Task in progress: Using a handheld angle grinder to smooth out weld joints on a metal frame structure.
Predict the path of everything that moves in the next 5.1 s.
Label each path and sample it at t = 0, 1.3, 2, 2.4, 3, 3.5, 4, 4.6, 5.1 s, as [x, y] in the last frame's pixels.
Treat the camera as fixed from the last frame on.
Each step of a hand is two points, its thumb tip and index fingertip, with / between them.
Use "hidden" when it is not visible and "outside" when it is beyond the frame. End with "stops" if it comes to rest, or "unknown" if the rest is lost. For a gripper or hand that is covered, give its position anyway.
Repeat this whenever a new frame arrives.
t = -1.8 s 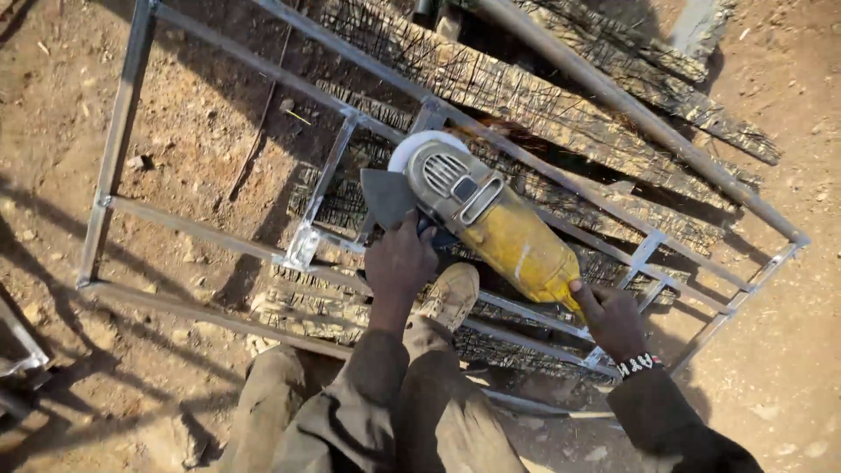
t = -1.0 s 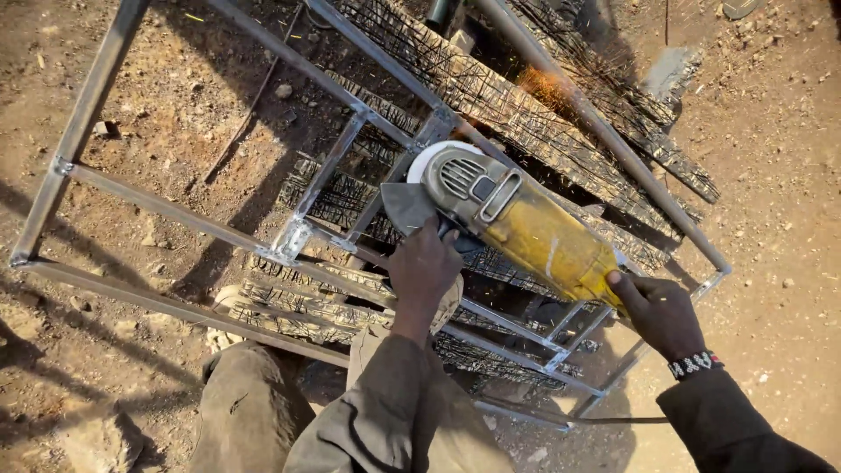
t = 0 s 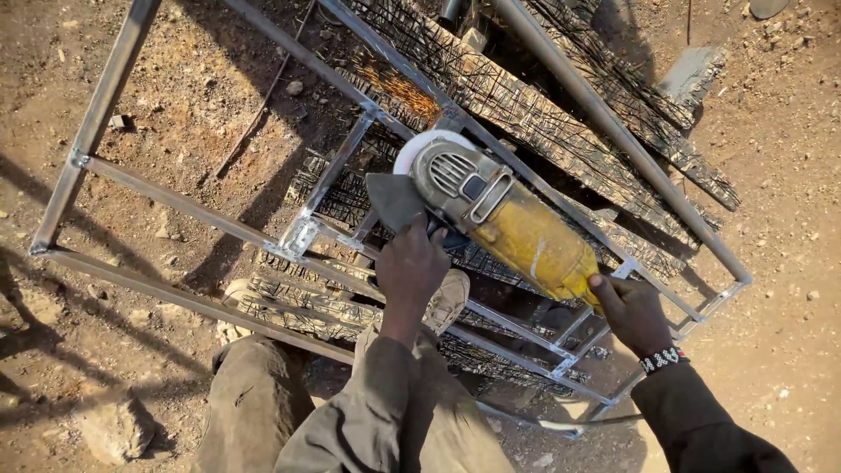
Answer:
yellow angle grinder: [499, 215] [506, 210] [513, 201] [507, 198] [494, 209] [496, 218] [499, 218] [493, 207] [489, 219]
left hand: [441, 236]/[423, 226] [447, 218]/[425, 202] [454, 202]/[430, 186] [453, 205]/[431, 184] [446, 209]/[422, 194] [444, 215]/[425, 194] [448, 219]/[428, 202] [442, 214]/[421, 195] [438, 213]/[420, 192]
right hand: [593, 271]/[589, 302] [572, 272]/[570, 318] [579, 267]/[581, 320] [572, 270]/[569, 317] [562, 276]/[560, 323] [548, 286]/[544, 326] [559, 285]/[554, 326] [564, 275]/[554, 311] [540, 284]/[529, 323]

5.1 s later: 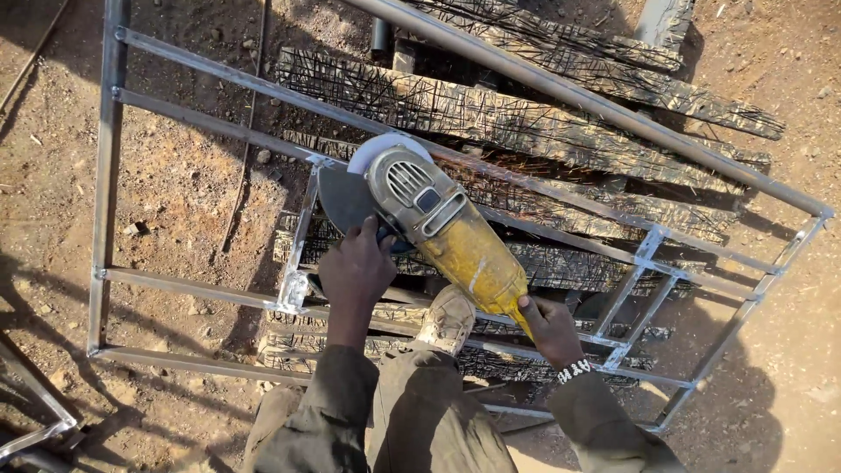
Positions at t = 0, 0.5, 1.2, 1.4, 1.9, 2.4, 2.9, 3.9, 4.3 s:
yellow angle grinder: [449, 234] [471, 223] [458, 243] [473, 214] [450, 251] [467, 238] [479, 234] [481, 245] [421, 267]
left hand: [391, 241]/[372, 224] [410, 235]/[387, 219] [405, 264]/[380, 250] [419, 236]/[397, 225] [395, 279]/[368, 269] [410, 258]/[387, 247] [424, 259]/[402, 250] [426, 268]/[401, 258] [368, 291]/[349, 281]
right hand: [522, 288]/[523, 332] [540, 282]/[550, 329] [548, 287]/[562, 331] [566, 261]/[576, 301] [541, 289]/[549, 328] [553, 286]/[568, 330] [586, 270]/[585, 281] [577, 283]/[580, 318] [506, 310]/[512, 344]

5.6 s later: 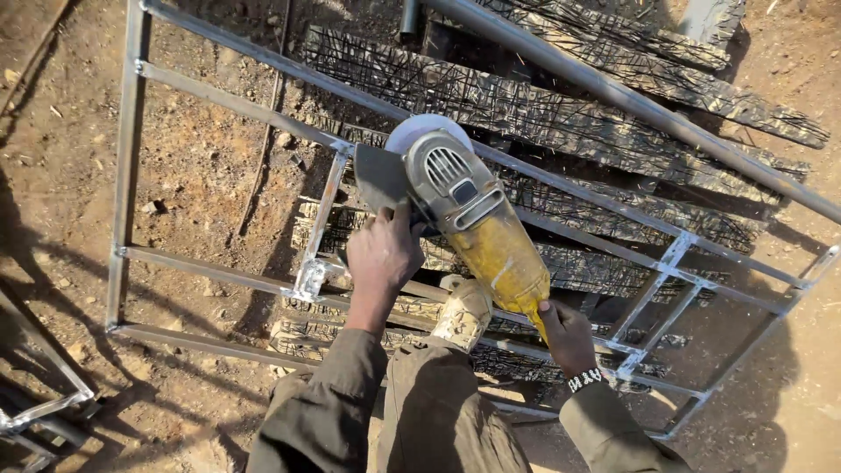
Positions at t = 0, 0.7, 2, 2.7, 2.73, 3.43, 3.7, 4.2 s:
yellow angle grinder: [484, 229] [435, 242] [184, 172] [175, 170] [185, 175] [206, 143] [198, 134] [197, 103]
left hand: [423, 230]/[406, 213] [372, 253]/[355, 233] [113, 189]/[109, 175] [120, 195]/[111, 181] [123, 194]/[113, 180] [156, 197]/[140, 172] [127, 190]/[138, 173] [116, 150]/[128, 157]
right hand: [546, 294]/[536, 329] [510, 302]/[508, 331] [278, 244]/[310, 289] [284, 240]/[307, 291] [287, 235]/[311, 288] [294, 197]/[346, 228] [305, 192]/[352, 201] [320, 130]/[371, 144]

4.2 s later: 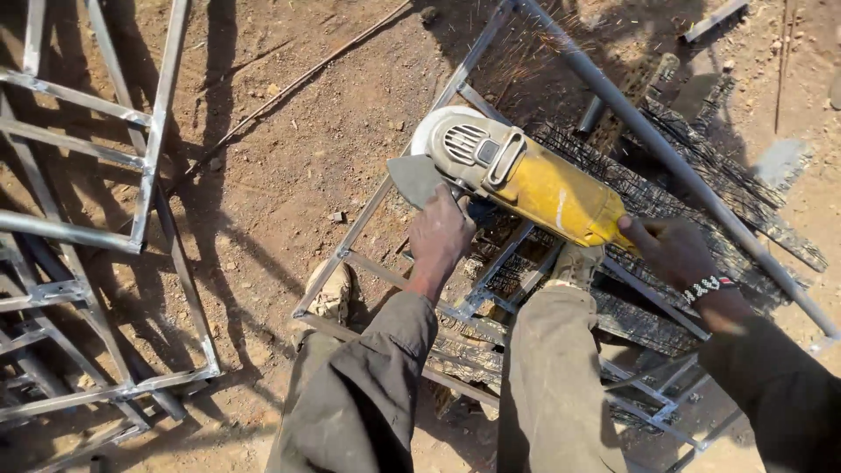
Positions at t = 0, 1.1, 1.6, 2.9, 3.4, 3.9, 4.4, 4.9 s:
yellow angle grinder: [520, 176] [534, 164] [518, 156] [556, 135] [556, 147] [550, 136] [502, 164] [511, 165]
left hand: [465, 198]/[450, 200] [471, 178]/[460, 175] [458, 200]/[439, 176] [500, 174]/[488, 165] [499, 183]/[486, 177] [492, 166]/[478, 160] [437, 186]/[429, 177] [453, 165]/[438, 163]
right hand: [623, 221]/[623, 228] [621, 215]/[610, 242] [606, 210]/[618, 254] [667, 172]/[660, 187] [662, 184]/[653, 192] [654, 175]/[644, 185] [588, 212]/[582, 242] [578, 229]/[593, 270]

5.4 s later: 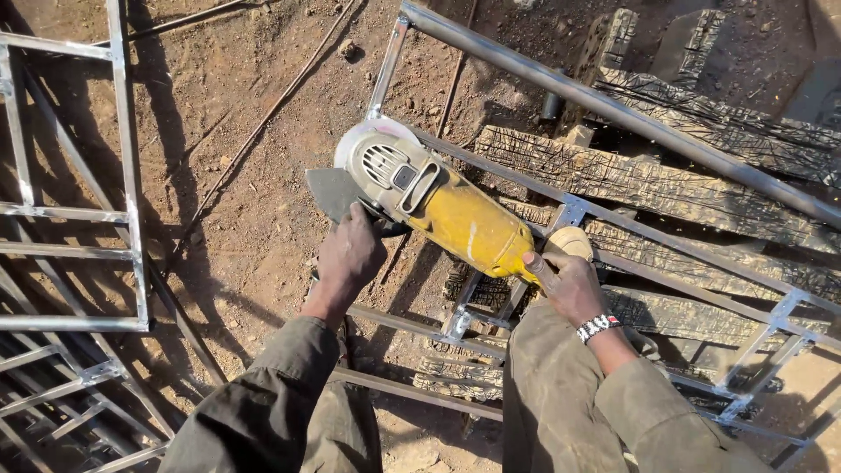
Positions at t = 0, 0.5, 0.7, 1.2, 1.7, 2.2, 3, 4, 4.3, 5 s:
yellow angle grinder: [434, 205] [446, 187] [439, 123] [442, 100] [461, 87] [454, 112] [458, 130] [455, 102] [458, 114] [412, 253]
left hand: [375, 225]/[360, 222] [385, 209]/[372, 210] [383, 131]/[356, 117] [372, 128]/[356, 109] [392, 109]/[371, 106] [396, 121]/[370, 107] [406, 132]/[378, 112] [398, 115]/[376, 112] [404, 132]/[383, 136] [383, 305]/[361, 297]
right hand: [523, 253]/[548, 294] [541, 229]/[549, 250] [533, 186]/[549, 234] [545, 169]/[555, 221] [578, 130]/[606, 187] [544, 183]/[554, 230] [535, 210]/[535, 249] [552, 174]/[568, 215] [562, 176]/[575, 220] [515, 270]/[534, 286]

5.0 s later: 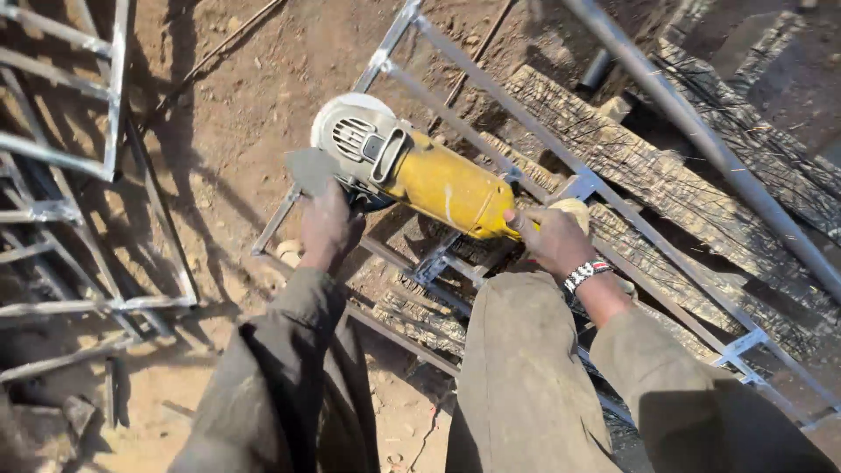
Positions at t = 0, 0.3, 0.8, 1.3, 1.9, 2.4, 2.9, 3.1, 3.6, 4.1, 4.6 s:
yellow angle grinder: [407, 168] [355, 247] [353, 258] [345, 253] [333, 255] [332, 254] [337, 255] [340, 254] [324, 271] [290, 301] [297, 298]
left hand: [362, 217]/[342, 202] [326, 289]/[319, 289] [320, 309]/[311, 297] [312, 295]/[304, 286] [278, 282]/[295, 291] [290, 298]/[294, 287] [301, 303]/[302, 293] [291, 294]/[295, 287] [281, 317]/[284, 321] [267, 345]/[272, 349] [270, 346]/[276, 349]
right hand: [508, 212]/[521, 238] [441, 257]/[461, 262] [445, 286]/[461, 291] [428, 285]/[447, 296] [422, 281]/[441, 288] [418, 273]/[438, 279] [420, 274]/[438, 283] [432, 280]/[450, 300] [413, 281]/[433, 277] [347, 306]/[390, 306] [367, 302]/[398, 316]

